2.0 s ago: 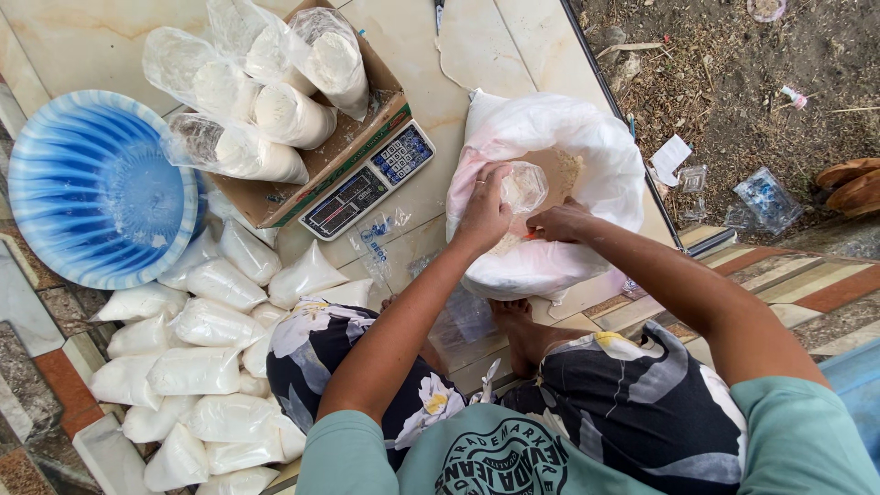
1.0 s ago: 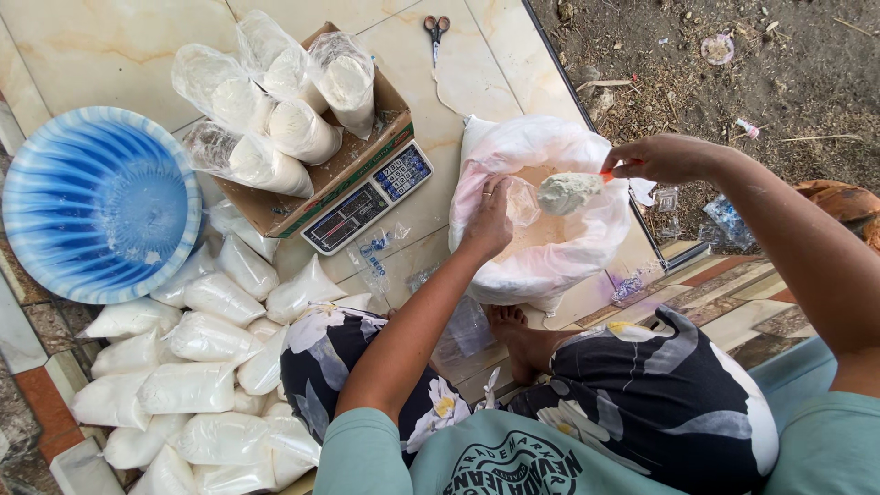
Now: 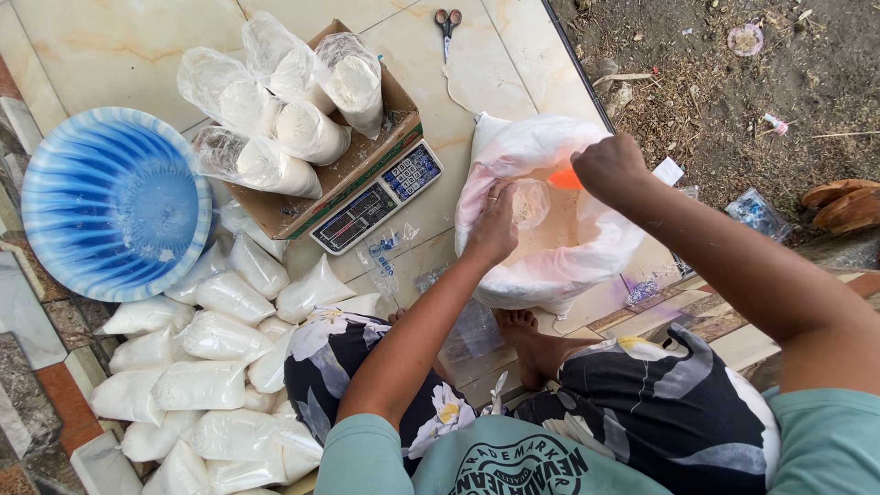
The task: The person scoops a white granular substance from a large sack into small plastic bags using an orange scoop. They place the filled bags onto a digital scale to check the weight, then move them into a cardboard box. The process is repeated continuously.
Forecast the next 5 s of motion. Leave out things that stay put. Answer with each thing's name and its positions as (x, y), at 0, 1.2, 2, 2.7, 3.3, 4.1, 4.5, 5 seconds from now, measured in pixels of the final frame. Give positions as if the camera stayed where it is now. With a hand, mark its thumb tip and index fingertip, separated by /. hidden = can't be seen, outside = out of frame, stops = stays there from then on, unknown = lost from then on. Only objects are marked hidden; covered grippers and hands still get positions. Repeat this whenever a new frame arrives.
orange plastic scoop: (565, 177) (577, 215) (552, 231) (534, 242) (572, 222) (530, 214) (564, 176) (561, 189)
small clear plastic bag of white powder: (528, 203) (527, 206) (507, 203) (529, 200) (530, 203) (524, 205) (535, 199) (532, 205)
right hand: (593, 173)/(600, 173) (610, 193)/(603, 191) (537, 201)/(538, 193) (552, 239)/(545, 237) (600, 200)/(600, 200) (546, 181)/(552, 179) (592, 174)/(594, 171) (559, 191)/(576, 196)

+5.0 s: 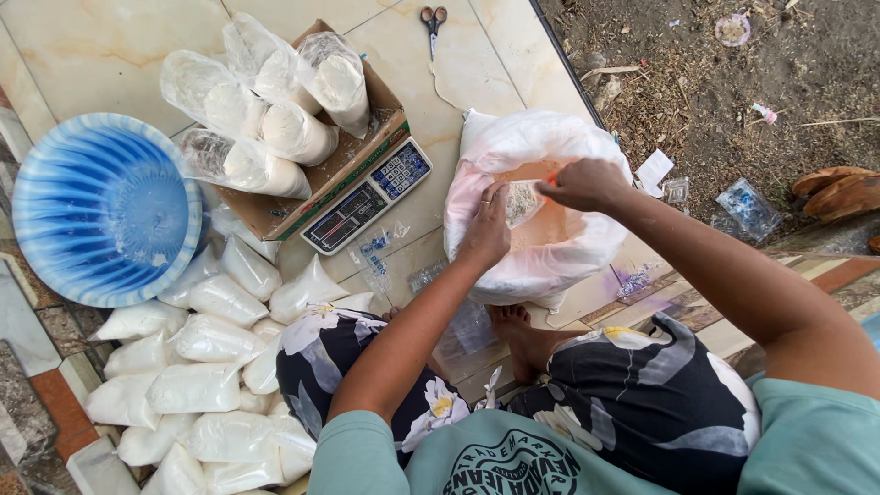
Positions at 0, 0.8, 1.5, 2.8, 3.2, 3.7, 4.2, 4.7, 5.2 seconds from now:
small clear plastic bag of white powder: (521, 203) (531, 225) (560, 202) (552, 190) (551, 138) (326, 84) (332, 105) (339, 122) (340, 127)
left hand: (501, 225)/(504, 185) (529, 224)/(504, 223) (543, 198)/(535, 204) (527, 192)/(520, 201) (509, 135)/(502, 153) (282, 76)/(294, 108) (295, 107)/(303, 130) (309, 128)/(313, 141) (309, 128)/(317, 143)
right hand: (548, 190)/(565, 195) (554, 213)/(566, 216) (584, 180)/(599, 191) (590, 165)/(602, 176) (605, 72)/(617, 103) (355, 8)/(384, 29) (342, 46)/(366, 65) (344, 78)/(366, 82) (345, 102)/(348, 86)

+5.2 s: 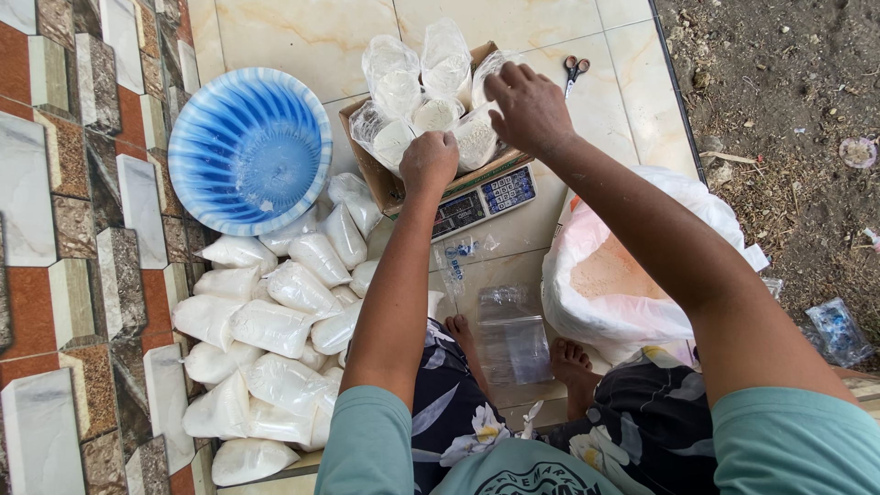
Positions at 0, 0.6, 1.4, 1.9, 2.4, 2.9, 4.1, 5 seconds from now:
orange plastic scoop: (666, 262) (666, 262) (666, 262) (612, 174) (470, 120) (470, 135) (485, 129) (484, 130)
left hand: (449, 133)/(446, 148) (470, 138)/(454, 155) (578, 287)/(590, 274) (452, 137)/(441, 148) (463, 134)/(455, 151) (461, 134)/(459, 146) (425, 115)/(423, 145) (425, 119)/(423, 148)
right hand: (490, 120)/(497, 107) (588, 204)/(602, 198) (689, 272)/(676, 263) (690, 176)/(686, 171) (515, 117)/(520, 105) (500, 136)/(513, 132) (528, 113)/(544, 115) (537, 115)/(552, 118)

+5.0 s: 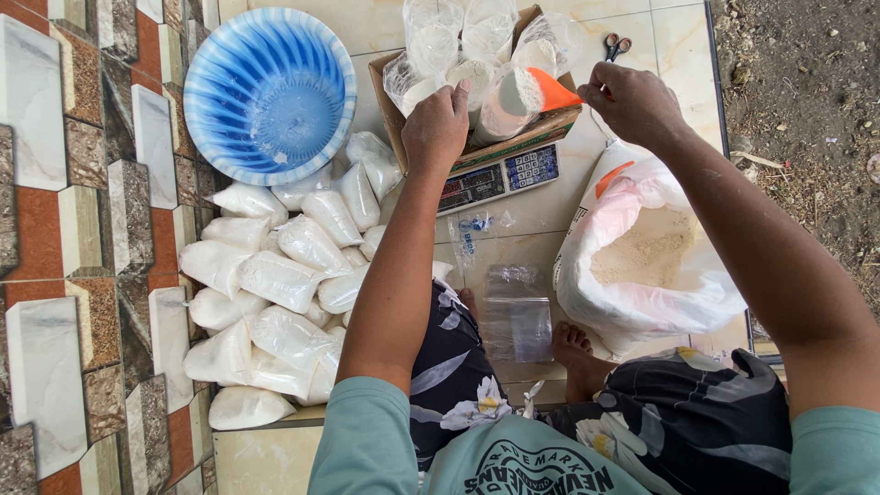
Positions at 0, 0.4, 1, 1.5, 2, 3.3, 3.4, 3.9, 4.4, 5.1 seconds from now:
orange plastic scoop: (542, 92) (582, 102) (678, 230) (674, 224) (583, 84) (562, 85) (589, 99) (654, 231) (646, 256) (646, 261)
left hand: (466, 80)/(458, 112) (461, 82)/(454, 113) (471, 81)/(461, 110) (469, 83)/(459, 110) (496, 86)/(479, 113) (451, 84)/(446, 111) (445, 86)/(441, 112) (474, 131)/(462, 145) (473, 232)/(474, 229) (523, 350)/(533, 349)
right hand: (583, 91)/(598, 97) (643, 111)/(661, 124) (730, 246)/(740, 252) (715, 243)/(726, 237) (645, 102)/(655, 93) (633, 82)/(631, 84) (668, 100)/(666, 102) (703, 244)/(706, 239) (676, 268)/(676, 260) (623, 276)/(613, 263)

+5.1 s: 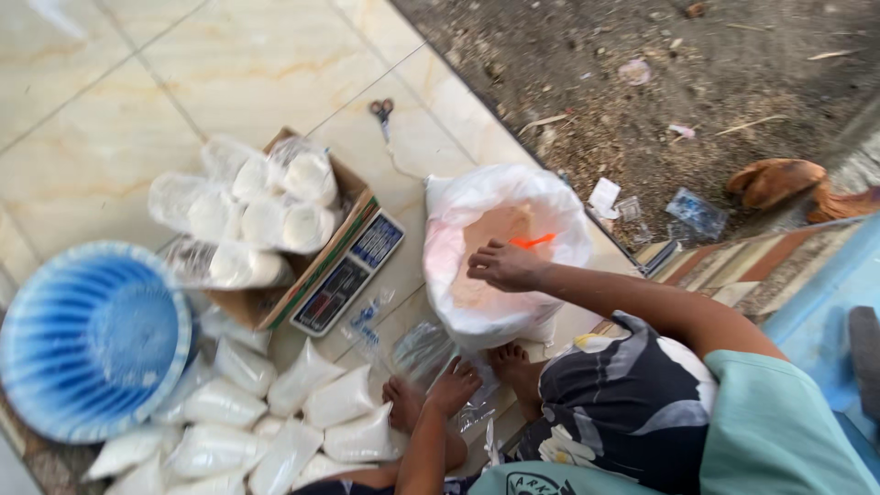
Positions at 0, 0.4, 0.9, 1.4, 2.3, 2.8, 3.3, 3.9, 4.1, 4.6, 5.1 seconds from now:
orange plastic scoop: (531, 242) (531, 242) (531, 242) (531, 242) (531, 242) (531, 242) (531, 242) (531, 242) (531, 242) (531, 242) (497, 256)
small clear plastic bag: hidden hidden (429, 357) (433, 360) (422, 231) (390, 248) (385, 235) (389, 245) (395, 252) (386, 257) (392, 262)
left hand: (471, 387)/(478, 380) (456, 373)/(457, 371) (421, 352)/(421, 346) (401, 337)/(394, 340) (410, 381)/(400, 357) (395, 248)/(372, 237) (387, 244)/(364, 239) (383, 251)/(374, 259) (375, 250)/(372, 253) (374, 259)/(361, 249) (364, 258)/(355, 253)
right hand: (487, 280)/(472, 275) (477, 273)/(465, 264) (436, 365)/(404, 333) (433, 318)/(430, 311) (438, 206)/(438, 209) (396, 247)/(399, 250) (408, 226)/(416, 224) (402, 215)/(406, 230) (394, 234)/(404, 240) (419, 243)/(404, 234) (505, 244)/(505, 242)

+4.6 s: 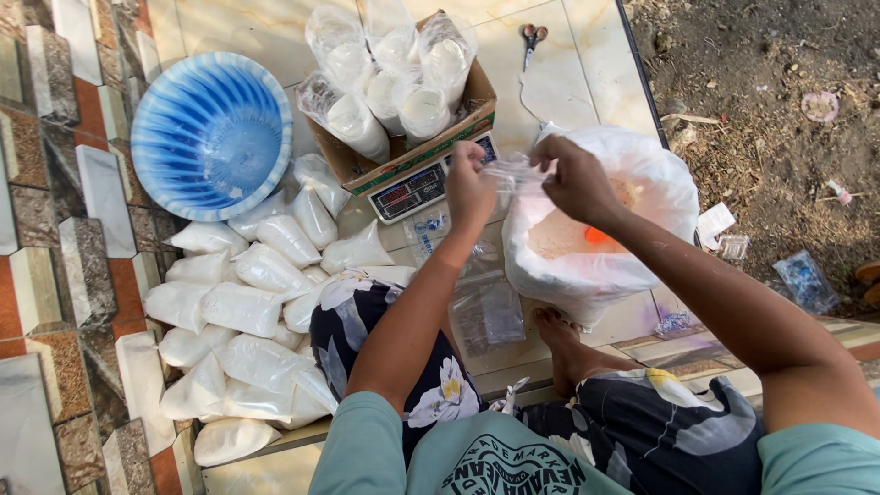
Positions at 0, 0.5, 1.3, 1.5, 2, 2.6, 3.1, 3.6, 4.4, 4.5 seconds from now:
orange plastic scoop: (597, 235) (600, 229) (597, 190) (595, 193) (563, 228) (591, 204) hidden hidden (634, 226) (641, 225)
small clear plastic bag: (513, 176) (524, 182) (539, 173) (545, 173) (543, 167) (579, 170) (616, 182) (615, 191) (582, 204) (581, 210)
left hand: (499, 173)/(493, 157) (499, 165)/(493, 156) (521, 180)/(529, 150) (527, 183)/(531, 142) (521, 181)/(529, 136) (562, 194)/(575, 142) (585, 209)/(608, 153) (594, 216)/(615, 164) (577, 215)/(575, 176) (575, 226)/(574, 191)
right hand: (553, 176)/(545, 159) (618, 220)/(618, 219) (609, 211)/(608, 201) (620, 207)/(615, 199) (583, 230)/(584, 226) (607, 215)/(610, 209) (558, 228)/(547, 206) (574, 238)/(566, 211) (681, 217)/(674, 214) (692, 211)/(680, 209)

